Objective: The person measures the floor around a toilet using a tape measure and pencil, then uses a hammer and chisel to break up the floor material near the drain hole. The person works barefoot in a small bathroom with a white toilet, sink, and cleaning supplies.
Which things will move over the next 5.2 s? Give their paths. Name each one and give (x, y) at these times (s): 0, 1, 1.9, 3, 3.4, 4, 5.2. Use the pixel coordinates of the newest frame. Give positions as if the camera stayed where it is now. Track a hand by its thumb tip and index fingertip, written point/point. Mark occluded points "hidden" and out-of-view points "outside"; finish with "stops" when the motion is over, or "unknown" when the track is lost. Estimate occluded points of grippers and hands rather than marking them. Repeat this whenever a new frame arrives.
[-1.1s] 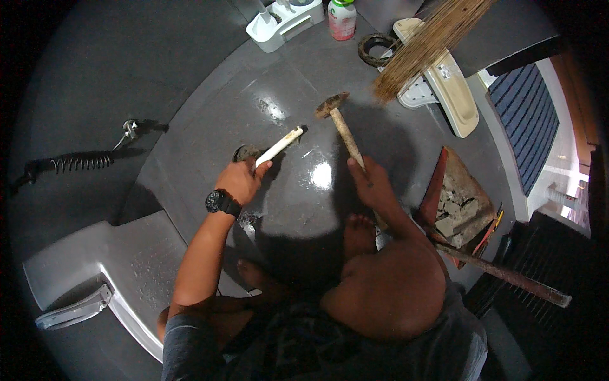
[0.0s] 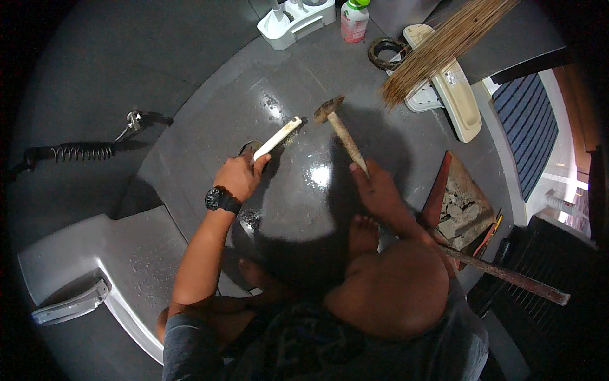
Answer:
wooden-handled hammer: (349, 144) (347, 159) (366, 180) (363, 184) (361, 194) (371, 185) (374, 184)
white stick with a nail: (271, 144) (291, 171) (295, 178) (297, 181) stops
left hand: (269, 156)/(252, 162) (287, 182)/(270, 186) (289, 189)/(271, 189) (292, 190)/(273, 191) stops
right hand: (353, 167)/(360, 172) (346, 178)/(350, 186) (371, 204)/(376, 207) (368, 211)/(375, 212) (369, 214)/(375, 217) (374, 209)/(379, 213) (376, 208)/(381, 213)

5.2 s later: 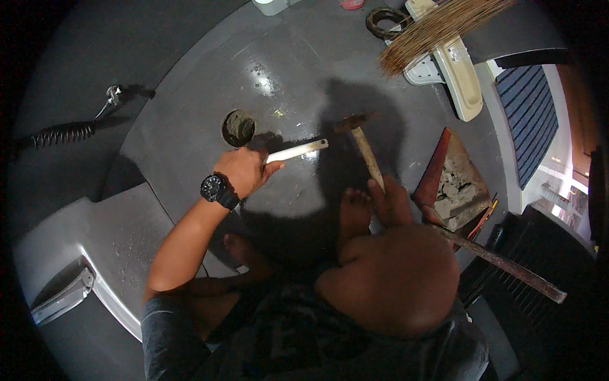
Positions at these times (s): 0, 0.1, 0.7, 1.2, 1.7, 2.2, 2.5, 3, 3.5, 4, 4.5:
wooden-handled hammer: (368, 156) (368, 158) (357, 171) (363, 161) (370, 147) (363, 151) (363, 149) (365, 151) (392, 104) (372, 114) (373, 81)
white stick with a nail: (287, 153) (286, 153) (287, 155) (280, 151) (255, 160) (271, 177) (273, 174) (268, 163) (323, 116) (353, 106) (361, 70)
left hand: (281, 165)/(259, 166) (280, 165)/(258, 166) (282, 166)/(260, 166) (274, 161)/(248, 161) (248, 167)/(222, 174) (267, 185)/(243, 184) (268, 182)/(245, 180) (261, 172)/(235, 172) (326, 130)/(330, 131) (367, 128)/(369, 123) (309, 337)/(357, 300)
right hand: (369, 182)/(375, 188) (370, 182)/(376, 187) (361, 193)/(364, 194) (365, 187)/(370, 187) (373, 171)/(379, 175) (366, 174)/(372, 179) (364, 174)/(371, 176) (365, 175)/(371, 178) (391, 126)/(392, 125) (377, 141)/(382, 131) (387, 102)/(391, 92)

